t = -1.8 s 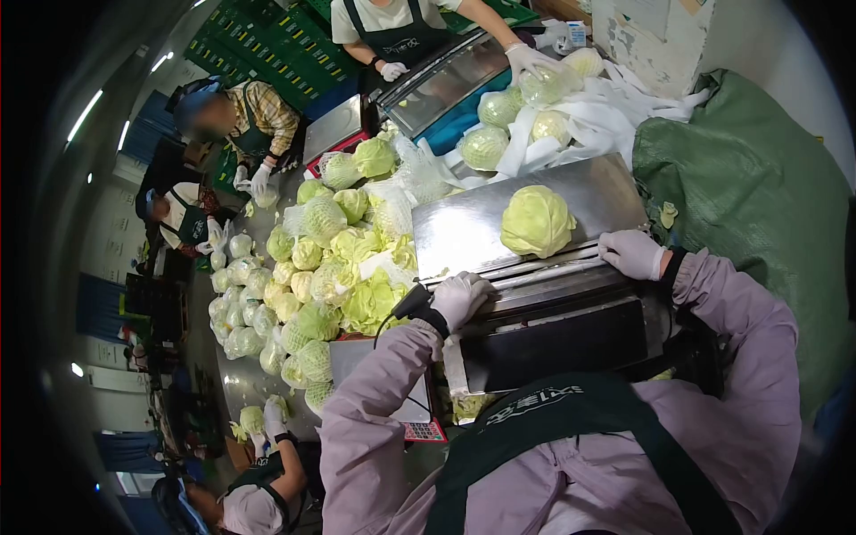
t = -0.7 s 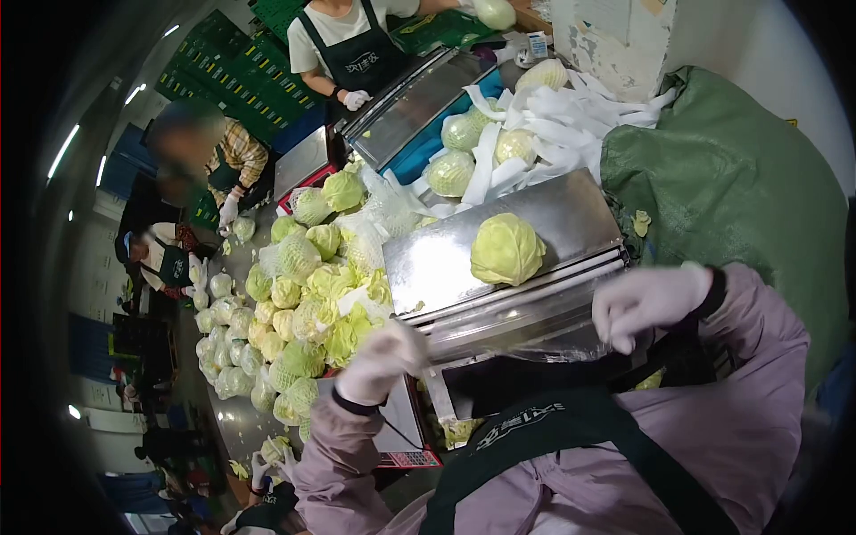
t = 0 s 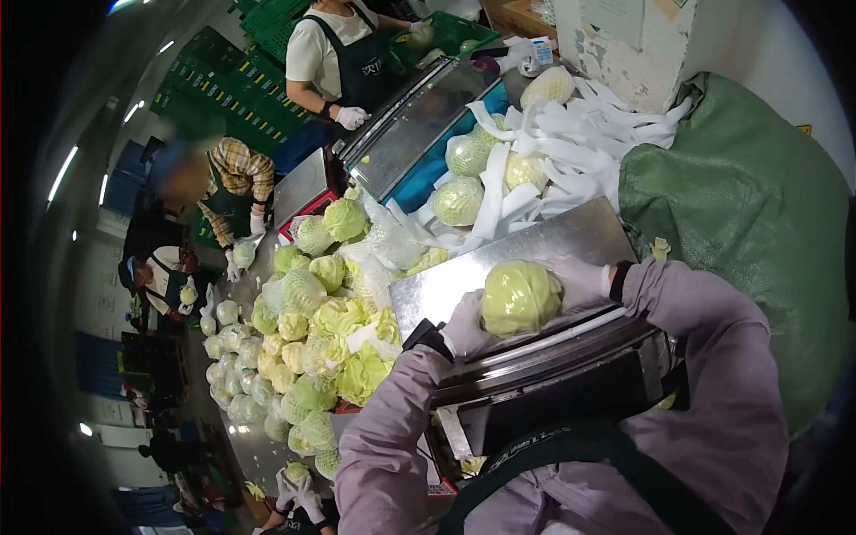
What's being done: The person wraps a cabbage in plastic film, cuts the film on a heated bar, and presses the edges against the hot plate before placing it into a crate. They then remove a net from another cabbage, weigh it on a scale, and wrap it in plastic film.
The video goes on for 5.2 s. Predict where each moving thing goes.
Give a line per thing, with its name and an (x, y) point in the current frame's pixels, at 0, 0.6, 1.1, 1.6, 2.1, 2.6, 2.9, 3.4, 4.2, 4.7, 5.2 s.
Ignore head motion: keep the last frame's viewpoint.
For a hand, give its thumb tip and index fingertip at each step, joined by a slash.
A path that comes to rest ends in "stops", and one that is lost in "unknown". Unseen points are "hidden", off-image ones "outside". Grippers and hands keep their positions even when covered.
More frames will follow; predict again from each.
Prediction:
pale green cabbage: (520, 297) (540, 428) (531, 449) (534, 435) (518, 518) outside outside (540, 525) (695, 422) hidden hidden
clear plastic film sheet: (520, 297) (538, 424) (536, 444) (536, 435) (522, 510) (531, 530) outside (536, 518) (692, 421) hidden hidden
left hand: (506, 331)/(509, 300) (518, 458)/(529, 454) (474, 466)/(489, 466) (503, 462)/(503, 464) (514, 489)/(507, 483) outside/(548, 532) outside (517, 492)/(547, 483) (595, 460)/(587, 450) (570, 451)/(575, 444) (411, 446)/(410, 434)
right hand: (546, 316)/(518, 271) (567, 433)/(563, 441) (603, 451)/(592, 447) (576, 427)/(575, 435) (509, 479)/(503, 484) (525, 475)/(508, 466) (543, 482)/(530, 474) outside/(543, 495) (702, 416)/(700, 428) (674, 404)/(670, 410) (615, 435)/(614, 442)

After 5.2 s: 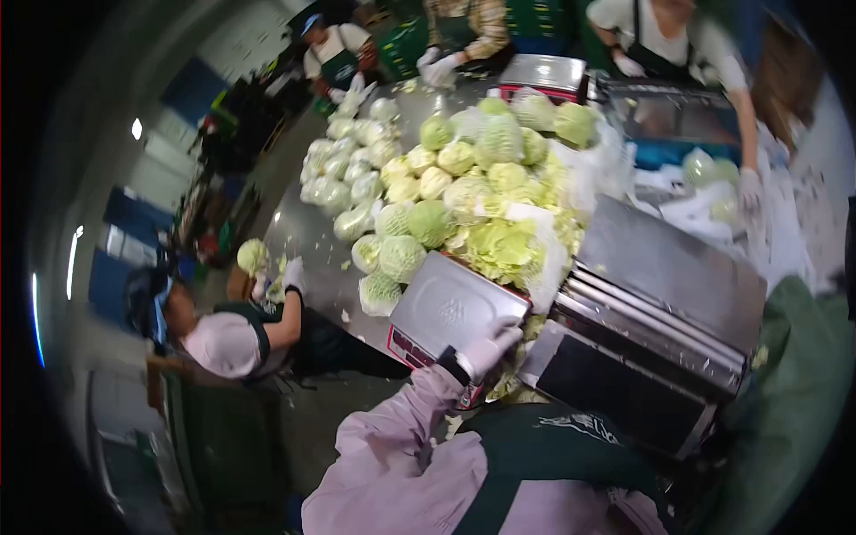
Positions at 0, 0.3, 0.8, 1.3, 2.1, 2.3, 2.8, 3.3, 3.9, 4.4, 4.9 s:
bright green cabbage: (381, 294) (381, 294) (381, 294) (378, 289) (369, 293) (460, 353) (508, 373) (490, 398) (540, 407) (540, 383) (467, 353)
white foam net sleeve: (380, 297) (380, 297) (380, 297) (378, 291) (360, 297) (441, 353) (492, 379) (519, 380) (476, 393) (402, 401) (354, 402)
left hand: (517, 332)/(519, 323) (395, 267)/(401, 267) (340, 270)/(347, 266) (372, 281)/(352, 294) (329, 310)/(359, 285) (398, 328)/(443, 295) (479, 381)/(495, 343) (478, 358)/(510, 360) (477, 371)/(503, 368) (403, 414)/(398, 410) (465, 385)/(444, 334)
right hand: (621, 467)/(615, 472) (628, 438)/(625, 436) (594, 418)/(595, 407) (574, 411)/(575, 401) (496, 375)/(491, 357) (467, 366)/(473, 336) (499, 393)/(522, 360) (557, 364)/(549, 364) (566, 377)/(534, 374) (558, 369)/(527, 352) (491, 337)/(479, 346)

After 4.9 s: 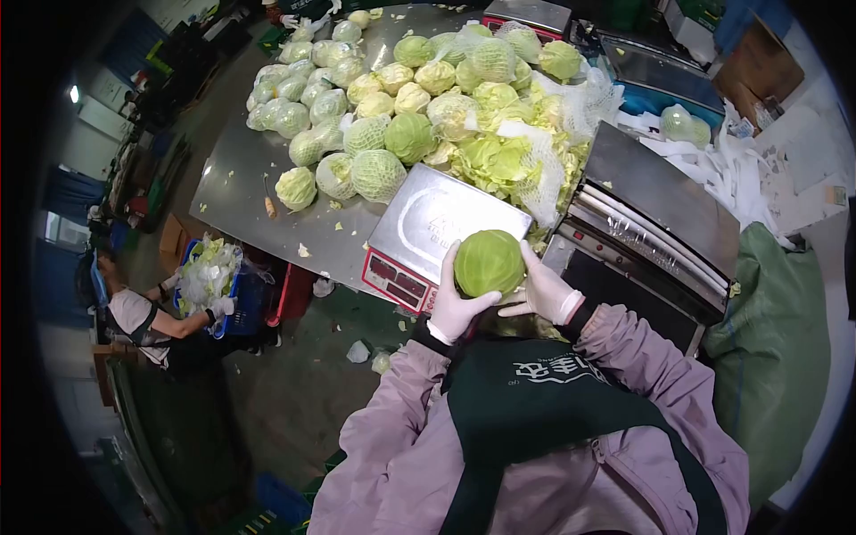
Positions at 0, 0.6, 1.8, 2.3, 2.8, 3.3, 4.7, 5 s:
bright green cabbage: (490, 265) (466, 262) (529, 247) (700, 204) (704, 215) (704, 215) (646, 318) (650, 322)
clear plastic film sheet: hidden hidden hidden hidden hidden (707, 284) (646, 322) (648, 326)
left hand: (500, 299)/(462, 244) (395, 264)/(407, 256) (518, 260)/(515, 216) (705, 203)/(691, 177) (627, 228)/(644, 229) (665, 258)/(666, 258) (618, 315)/(609, 327) (597, 293)/(599, 323)
right hand: (523, 243)/(496, 259) (500, 258)/(497, 260) (613, 289)/(594, 274) (722, 202)/(706, 198) (722, 290)/(715, 281) (733, 319)/(727, 322) (672, 343)/(650, 349) (691, 346)/(662, 348)

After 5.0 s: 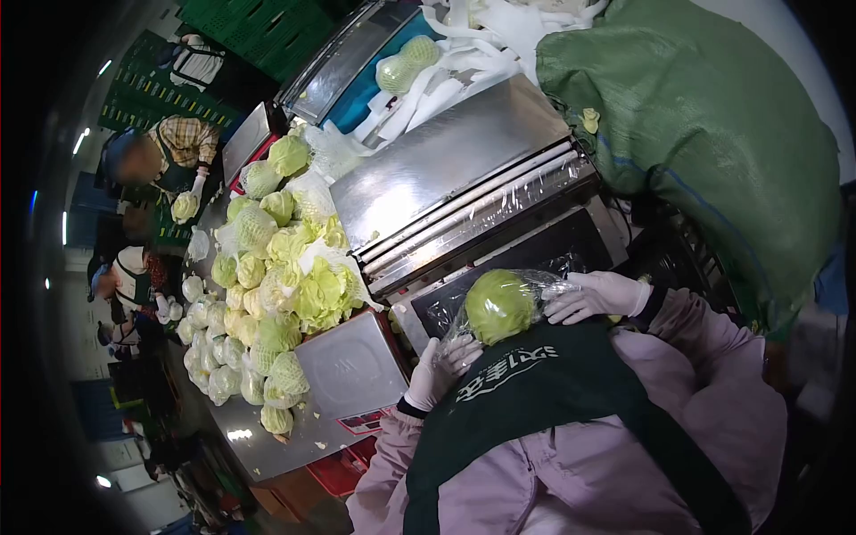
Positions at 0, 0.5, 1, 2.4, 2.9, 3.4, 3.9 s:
bright green cabbage: (499, 305) (502, 311) (436, 365) (417, 433) (435, 433) (439, 409) (466, 380)
clear plastic film sheet: (508, 302) (510, 308) (446, 364) (436, 429) (439, 431) (438, 403) (495, 346)
left hand: (434, 336)/(472, 340) (434, 329)/(468, 329) (396, 333)/(435, 309) (408, 441)/(416, 374) (417, 446)/(429, 358) (382, 405)/(421, 342) (410, 351)/(469, 336)
right hand: (567, 272)/(545, 298) (556, 298)/(539, 295) (487, 399)/(456, 367) (498, 325)/(491, 335) (445, 427)/(455, 420) (456, 374)/(443, 399) (616, 237)/(602, 260)

